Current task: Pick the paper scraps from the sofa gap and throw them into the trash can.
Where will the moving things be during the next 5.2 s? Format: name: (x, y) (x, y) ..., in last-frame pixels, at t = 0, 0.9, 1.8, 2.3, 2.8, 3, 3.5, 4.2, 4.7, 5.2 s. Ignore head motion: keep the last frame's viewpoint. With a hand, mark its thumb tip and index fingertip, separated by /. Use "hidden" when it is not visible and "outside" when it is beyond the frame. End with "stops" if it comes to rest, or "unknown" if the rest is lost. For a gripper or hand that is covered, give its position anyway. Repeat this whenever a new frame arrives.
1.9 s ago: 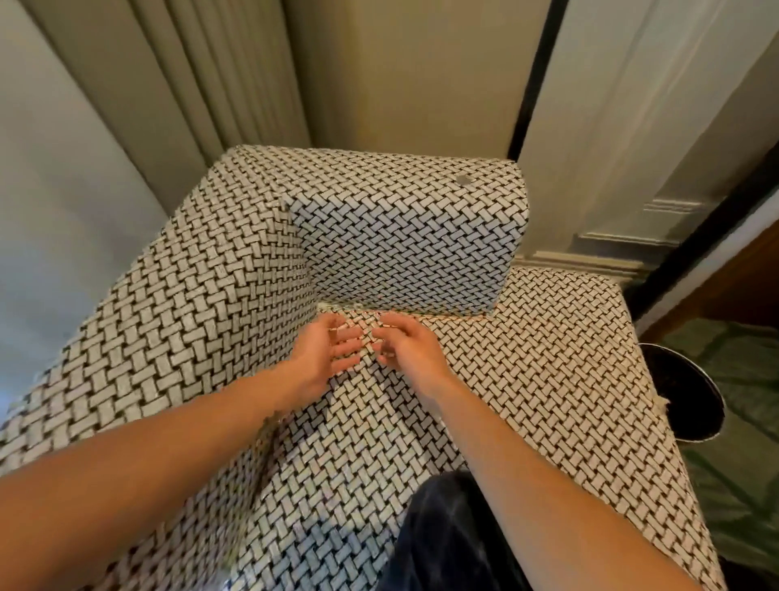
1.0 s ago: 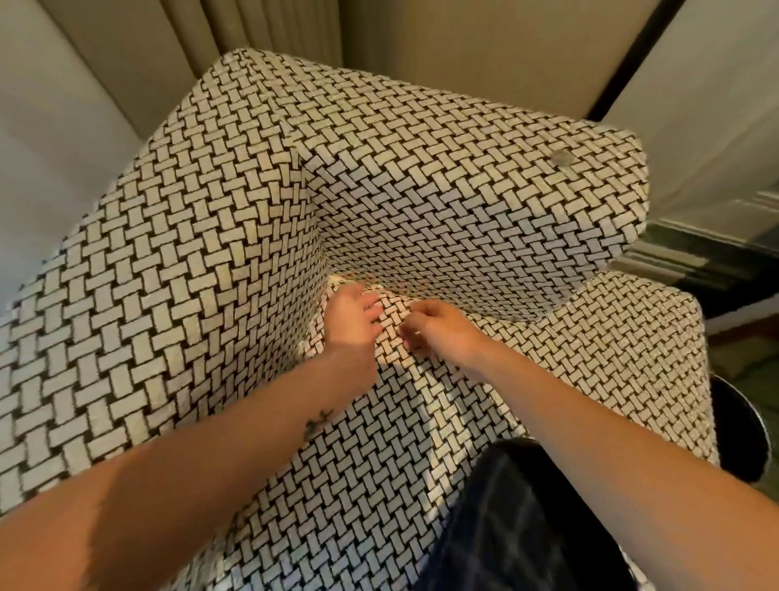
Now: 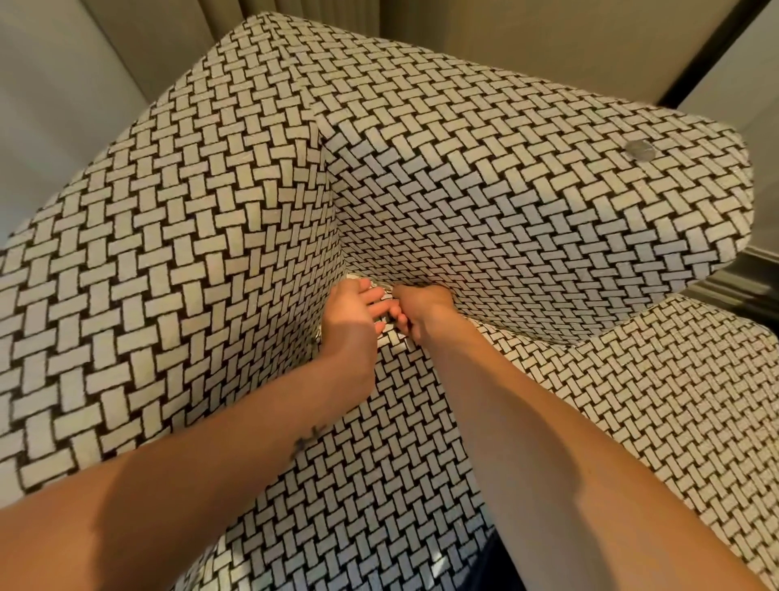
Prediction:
small white paper scraps: hidden hidden (393, 285) (354, 296) (346, 289) (346, 291) (347, 291) (351, 290) (360, 293) (383, 301)
left hand: (357, 287)/(375, 285) (351, 286)/(373, 283) (363, 291)/(378, 292) (357, 315)/(361, 288) (358, 316)/(355, 278) (349, 320)/(353, 281) (346, 313)/(351, 283) (355, 314)/(360, 280) (355, 314)/(364, 282) (370, 331)/(386, 288)
right hand: (396, 296)/(392, 306) (392, 293)/(389, 310) (406, 286)/(395, 290) (408, 308)/(393, 288) (370, 288)/(366, 297) (375, 291)/(372, 299) (371, 290)/(374, 298) (373, 288)/(377, 300) (390, 286)/(388, 298) (395, 314)/(385, 314)

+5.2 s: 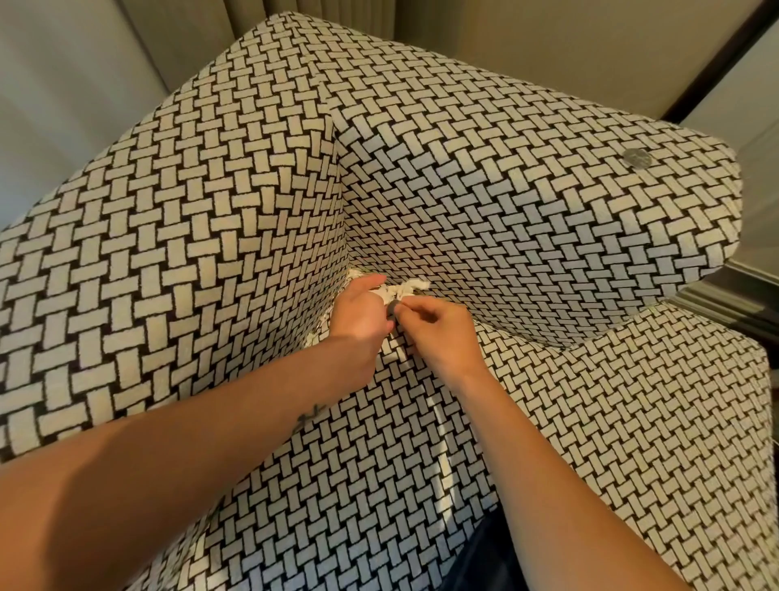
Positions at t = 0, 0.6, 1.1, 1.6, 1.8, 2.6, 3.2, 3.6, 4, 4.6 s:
small white paper scraps: (385, 294) (379, 296) (384, 296) (385, 296) (383, 296) (365, 287) (369, 284) (356, 280) (354, 287) (360, 281)
silver coin: (394, 307) (407, 341) (417, 369) stops
left hand: (371, 322)/(389, 282) (364, 321)/(386, 284) (364, 318)/(389, 283) (376, 294)/(389, 286) (372, 290)/(386, 283) (360, 303)/(365, 274) (357, 308)/(366, 275) (352, 303)/(357, 269) (354, 308)/(358, 280) (363, 298)/(379, 263)
right hand: (396, 308)/(387, 307) (407, 352)/(395, 331) (429, 331)/(425, 309) (391, 305)/(395, 290) (406, 296)/(404, 293) (406, 324)/(443, 306) (383, 318)/(394, 301) (377, 303)/(372, 262) (365, 292)/(359, 281) (389, 273)/(390, 260)

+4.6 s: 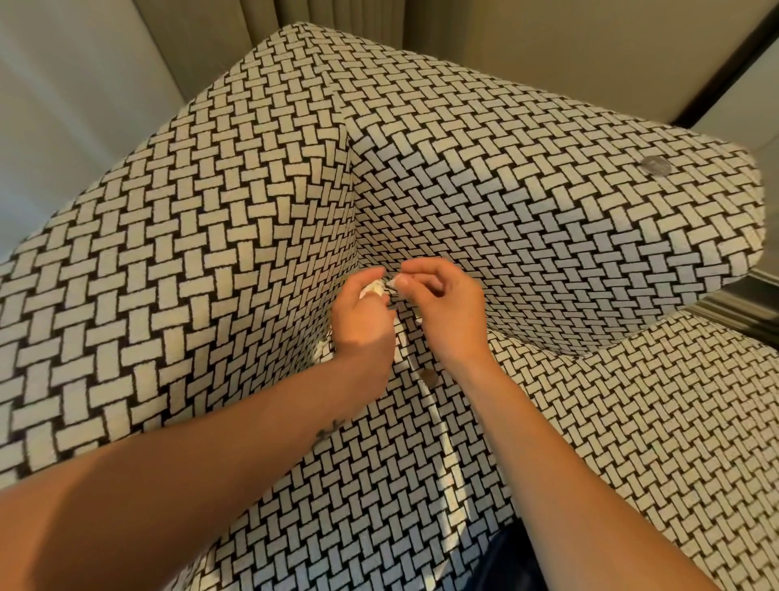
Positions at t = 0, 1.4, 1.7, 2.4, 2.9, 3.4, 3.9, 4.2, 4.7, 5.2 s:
small white paper scraps: (372, 289) (457, 300) (501, 258) (564, 268) (654, 369) (745, 454) (724, 467) (715, 480) (740, 505) (740, 505)
silver coin: (428, 378) hidden (650, 210) (661, 166) stops
left hand: (376, 306)/(392, 271) (478, 315)/(505, 303) (564, 263)/(586, 248) (666, 280)/(685, 271) outside outside outside outside outside (524, 418)/(541, 428)
right hand: (401, 282)/(403, 268) (500, 348)/(494, 332) (696, 204)/(679, 192) (719, 166)/(704, 162) outside outside outside outside outside (575, 438)/(549, 417)

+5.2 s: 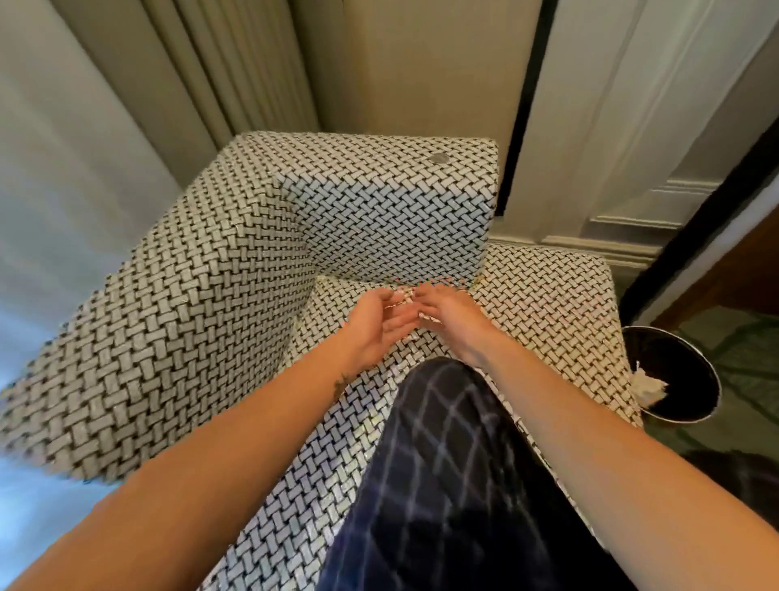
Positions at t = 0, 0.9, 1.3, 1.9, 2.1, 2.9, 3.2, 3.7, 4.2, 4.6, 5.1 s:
left hand: (395, 298)/(407, 302) (300, 299)/(328, 308) (301, 292)/(337, 309) stops
right hand: (420, 298)/(408, 294) (338, 275)/(333, 273) (331, 278)/(337, 289) (322, 280)/(324, 275) (318, 278)/(320, 280) (313, 280)/(317, 286) (316, 280)/(318, 287) (324, 277)/(317, 290) (318, 279)/(316, 288) (322, 275)/(317, 287) (314, 276)/(319, 288)

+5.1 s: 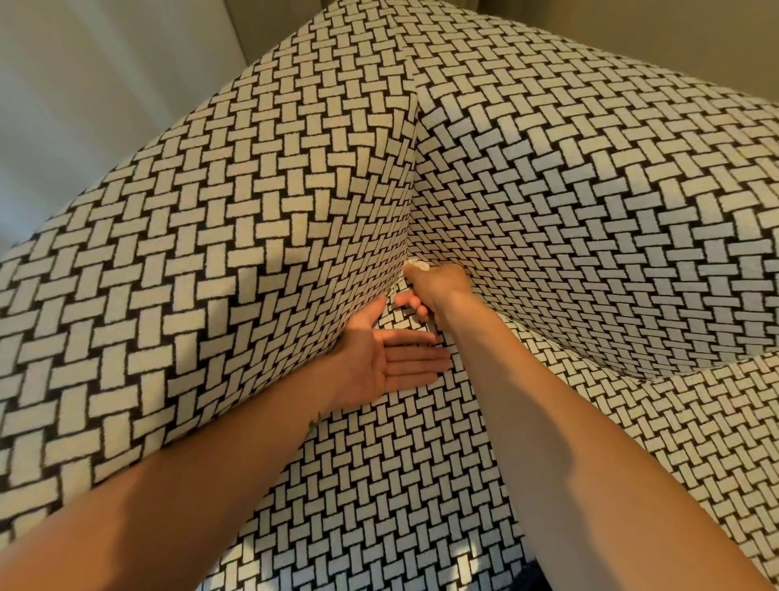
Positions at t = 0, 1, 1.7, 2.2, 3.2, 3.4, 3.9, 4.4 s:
large crumpled white tissue: (416, 266) (430, 304) (445, 318) (428, 345) (430, 345) (428, 347) (429, 347) (415, 391)
left hand: (390, 297)/(436, 351) (408, 292)/(435, 346) (432, 339)/(439, 342) (427, 307)/(440, 337) (438, 336)/(433, 344) (438, 337)/(433, 345) (431, 335)/(429, 345) (409, 376)/(415, 379)
right hand: (408, 269)/(409, 287) (424, 315)/(427, 316) (445, 294)/(442, 309) (418, 323)/(421, 317) (402, 286)/(425, 274) (404, 288)/(426, 271) (429, 280)/(412, 271) (429, 314)/(406, 309)

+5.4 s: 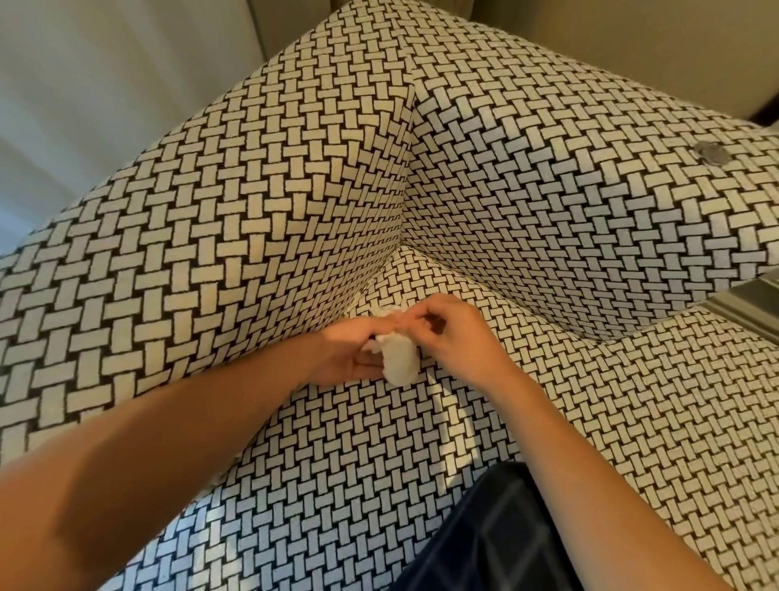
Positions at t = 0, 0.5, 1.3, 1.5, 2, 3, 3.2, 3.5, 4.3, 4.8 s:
large crumpled white tissue: (397, 353) (396, 350) (391, 358) (391, 357) (395, 356) (394, 358) (395, 357) (393, 353) (575, 293) (657, 233)
silver coin: hidden hidden hidden hidden hidden hidden hidden hidden (697, 242) (740, 132)
left hand: (402, 322)/(403, 337) (406, 340)/(399, 341) (406, 347)/(400, 348) (403, 324)/(406, 338) (407, 330)/(401, 345) (406, 329)/(405, 340) (405, 331)/(402, 340) (404, 332)/(401, 346) (577, 260)/(575, 267) (662, 221)/(637, 224)
right hand: (405, 328)/(403, 329) (429, 319)/(438, 314) (397, 346)/(395, 346) (396, 348)/(403, 339) (414, 297)/(410, 295) (376, 265)/(389, 262) (382, 262)/(390, 254) (419, 290)/(417, 272) (705, 235)/(697, 228) (778, 107)/(743, 117)

